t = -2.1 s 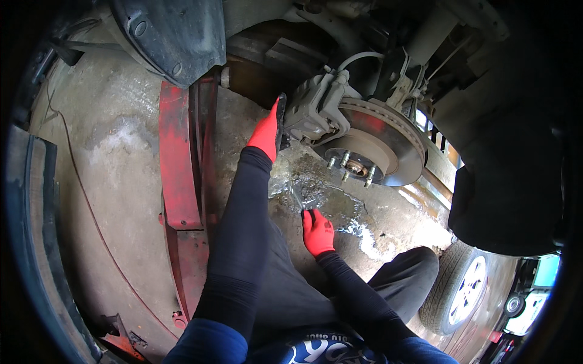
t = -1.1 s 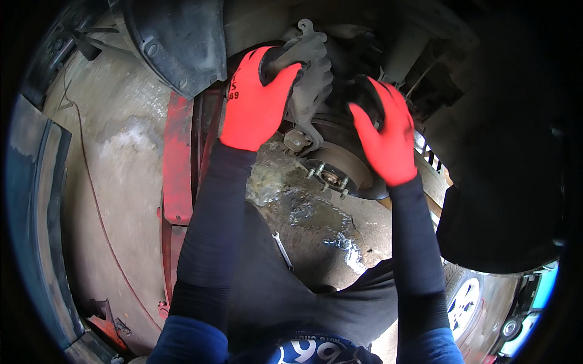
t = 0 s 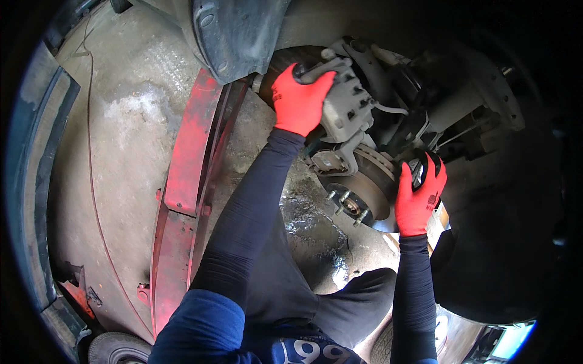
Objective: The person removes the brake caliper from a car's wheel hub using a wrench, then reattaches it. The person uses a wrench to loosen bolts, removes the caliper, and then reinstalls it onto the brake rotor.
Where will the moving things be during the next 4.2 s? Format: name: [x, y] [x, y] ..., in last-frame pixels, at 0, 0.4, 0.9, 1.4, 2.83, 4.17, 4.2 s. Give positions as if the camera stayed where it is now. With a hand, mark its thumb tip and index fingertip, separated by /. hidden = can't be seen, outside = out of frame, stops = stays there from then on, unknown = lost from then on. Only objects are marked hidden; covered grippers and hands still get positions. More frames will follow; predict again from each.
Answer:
grey metal brake caliper: [344, 102] [342, 104] [349, 99] [340, 111] [319, 102] [342, 103] [337, 106]
left hand: [325, 77]/[317, 73] [318, 77]/[316, 78] [330, 76]/[320, 77] [319, 87]/[310, 98] [282, 81]/[290, 74] [319, 74]/[315, 80] [316, 77]/[313, 83]
right hand: [405, 168]/[426, 155] [406, 168]/[427, 155] [413, 171]/[429, 156] [422, 174]/[435, 159] [430, 174]/[446, 165] [445, 189]/[440, 180] [444, 189]/[440, 181]

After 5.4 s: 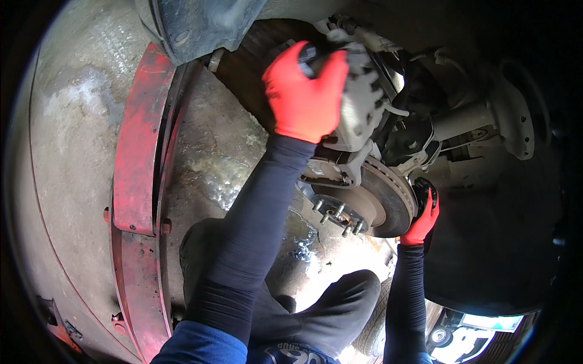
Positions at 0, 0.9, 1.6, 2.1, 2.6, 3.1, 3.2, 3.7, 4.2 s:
grey metal brake caliper: [359, 98] [349, 103] [334, 104] [336, 105] [332, 104] stops
left hand: [342, 62]/[326, 61] [315, 64]/[307, 64] [297, 69]/[296, 83] [306, 65]/[303, 72] [291, 78]/[293, 65] [321, 187]/[303, 144] [319, 184]/[301, 144] [319, 181]/[298, 143] [317, 199]/[291, 157]

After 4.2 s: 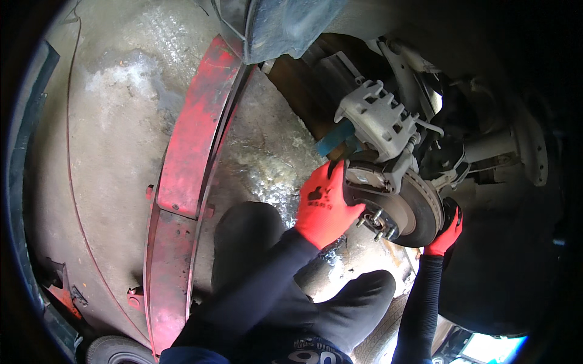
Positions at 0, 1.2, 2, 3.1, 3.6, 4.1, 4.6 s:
worn brake pad: [366, 177] [369, 183] [354, 170] [370, 166] [351, 159] [344, 155] [353, 161]
left hand: [357, 201]/[340, 161] [359, 174]/[361, 150] [359, 187]/[345, 151] [354, 159]/[356, 144] [350, 171]/[340, 140] [343, 167]/[343, 140] [356, 181]/[350, 158]
right hand: [454, 210]/[450, 201] [456, 214]/[451, 205] [447, 206]/[447, 198] [444, 209]/[451, 195] [449, 201]/[449, 191] [442, 199]/[446, 189] [445, 203]/[447, 191]

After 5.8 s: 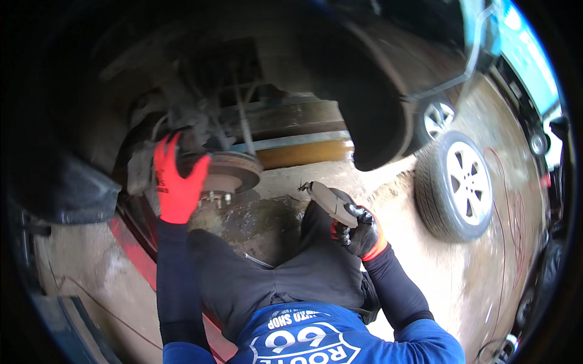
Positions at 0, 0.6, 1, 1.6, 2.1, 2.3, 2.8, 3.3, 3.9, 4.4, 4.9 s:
worn brake pad: [332, 204] [382, 226] [368, 228] [343, 185] [350, 185] [350, 185] hidden hidden hidden hidden hidden
left hand: [207, 163]/[182, 135] [205, 138]/[187, 127] [198, 138]/[184, 129] [190, 142]/[175, 133] [204, 143]/[183, 136] [208, 140]/[190, 128] [166, 202]/[167, 199] [169, 177]/[174, 170] [176, 171]/[184, 165] stops
right hand: [351, 205]/[335, 215] [394, 232]/[382, 236] [376, 234]/[368, 238] [348, 198]/[348, 194] [351, 207]/[356, 197] [310, 199]/[312, 182] [212, 137]/[215, 130] [230, 130]/[233, 122] [253, 124]/[251, 112] [250, 121]/[248, 111] [244, 128]/[235, 114]

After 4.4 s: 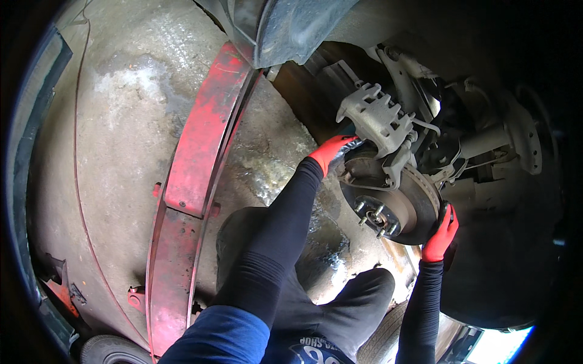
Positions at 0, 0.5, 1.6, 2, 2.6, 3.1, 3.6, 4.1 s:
silver combination wrench: hidden hidden [347, 177] [311, 202] [329, 127] [338, 123] [345, 125] [336, 129]
left hand: [359, 141]/[363, 143] [362, 142]/[364, 142] [307, 179]/[300, 162] [300, 177]/[311, 179] [311, 107]/[321, 110] [318, 108]/[334, 107] [329, 108]/[339, 112] [327, 117]/[330, 115]
right hand: [442, 214]/[445, 204] [441, 216]/[448, 203] [337, 195]/[337, 191] [337, 234]/[350, 214] [451, 186]/[461, 176] [455, 191]/[462, 180] stops

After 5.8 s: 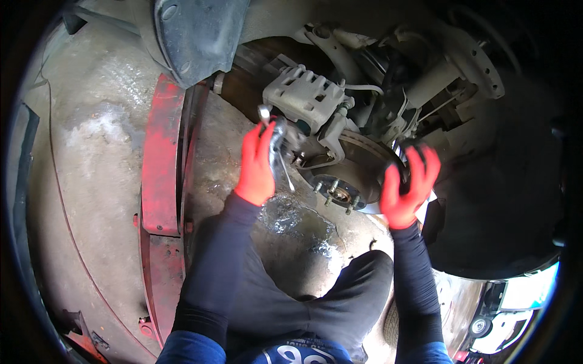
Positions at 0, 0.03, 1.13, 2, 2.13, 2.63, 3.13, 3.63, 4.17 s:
grey metal brake caliper: [304, 96] [304, 96] [304, 96] [304, 96] [304, 96] [320, 87] [340, 83] [344, 84] [308, 91]
silver combination wrench: [278, 149] [282, 155] [417, 130] [412, 135] [409, 132] [406, 126] [409, 124] [405, 126] [405, 127]
left hand: [273, 147]/[269, 120] [280, 153]/[275, 124] [296, 139]/[298, 131] [254, 127]/[259, 122] [246, 96]/[253, 95] [294, 63]/[281, 66] [325, 57]/[307, 49] [337, 69]/[312, 50] [279, 70]/[273, 74]
right hand: [386, 165]/[406, 145] [362, 181]/[385, 153] [413, 142]/[414, 132] [410, 146]/[412, 133] [408, 144]/[410, 131] [405, 141]/[409, 128] stops

